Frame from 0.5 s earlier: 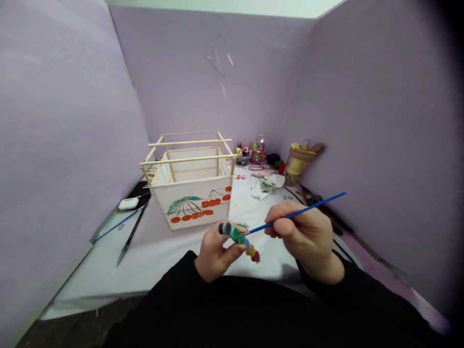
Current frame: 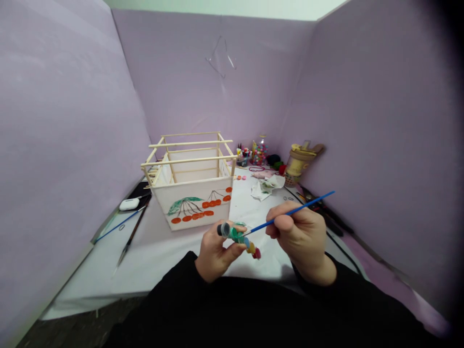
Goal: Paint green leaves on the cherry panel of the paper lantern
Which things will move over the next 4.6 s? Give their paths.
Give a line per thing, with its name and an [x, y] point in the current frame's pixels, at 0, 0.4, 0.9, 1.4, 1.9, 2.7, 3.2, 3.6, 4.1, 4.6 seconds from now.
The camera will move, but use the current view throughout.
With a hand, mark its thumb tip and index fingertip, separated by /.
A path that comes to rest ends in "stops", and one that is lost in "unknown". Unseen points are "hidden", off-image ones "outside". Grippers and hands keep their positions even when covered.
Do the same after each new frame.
blue paintbrush: [286, 214] [279, 214] [290, 217] [295, 232] [295, 239] [299, 235] [299, 234] [307, 227] [296, 227] [296, 228]
right hand: [274, 221]/[269, 227] [277, 213]/[266, 222] [286, 218]/[274, 218] [264, 239]/[260, 233] [258, 245]/[254, 233] [269, 236]/[259, 233] [277, 235]/[264, 239] [285, 227]/[273, 231] [271, 228]/[263, 231] [268, 230]/[265, 233]

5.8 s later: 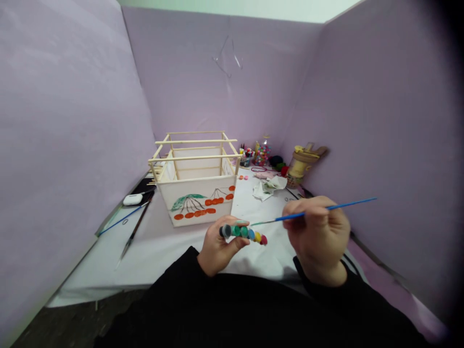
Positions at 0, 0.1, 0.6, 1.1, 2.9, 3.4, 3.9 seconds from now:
blue paintbrush: [310, 212] [327, 201] [271, 222] [295, 205] [261, 153] [243, 154] [235, 130]
strip of small paint pots: [246, 233] [242, 227] [233, 217] [261, 202] [257, 204] stops
wood-framed paper lantern with cherry design: [197, 183] [197, 183] [197, 183] [197, 183] [197, 183] [195, 180] [198, 171]
left hand: [249, 240]/[248, 226] [244, 232]/[242, 220] [231, 221]/[229, 208] [249, 236]/[241, 212] unknown
right hand: [316, 209]/[300, 215] [333, 197]/[314, 201] [255, 230]/[261, 224] [276, 207]/[285, 206] [251, 162]/[245, 152] [231, 159]/[226, 156] [224, 128]/[223, 132]

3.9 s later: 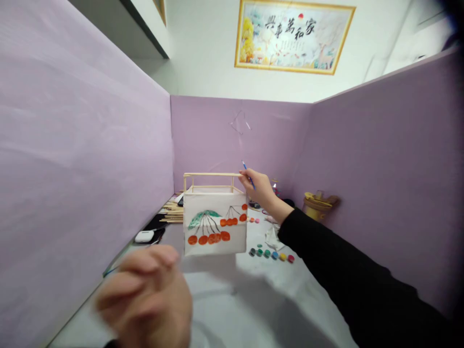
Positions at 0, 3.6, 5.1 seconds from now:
blue paintbrush: [250, 179] [251, 223] [324, 212]
wood-framed paper lantern with cherry design: [215, 215] [214, 203] hidden
left hand: [170, 298]/[166, 286] [245, 329]/[240, 305] unknown
right hand: [240, 177]/[239, 179] [247, 237]/[246, 216] [326, 213]/[306, 192]

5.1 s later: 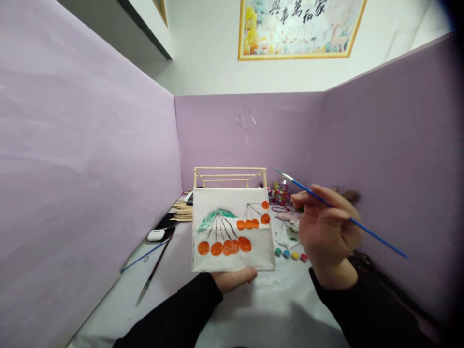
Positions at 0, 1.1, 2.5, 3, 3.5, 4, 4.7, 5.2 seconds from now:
blue paintbrush: [338, 212] [307, 211] [285, 198] [289, 202] [290, 190] [289, 202] [300, 197] [300, 201]
right hand: [340, 212]/[316, 190] [282, 197]/[276, 203] [263, 199]/[264, 199] [265, 199]/[267, 198] [282, 187]/[282, 189] [264, 204]/[263, 203] [276, 197]/[275, 197] [276, 198]/[273, 196]

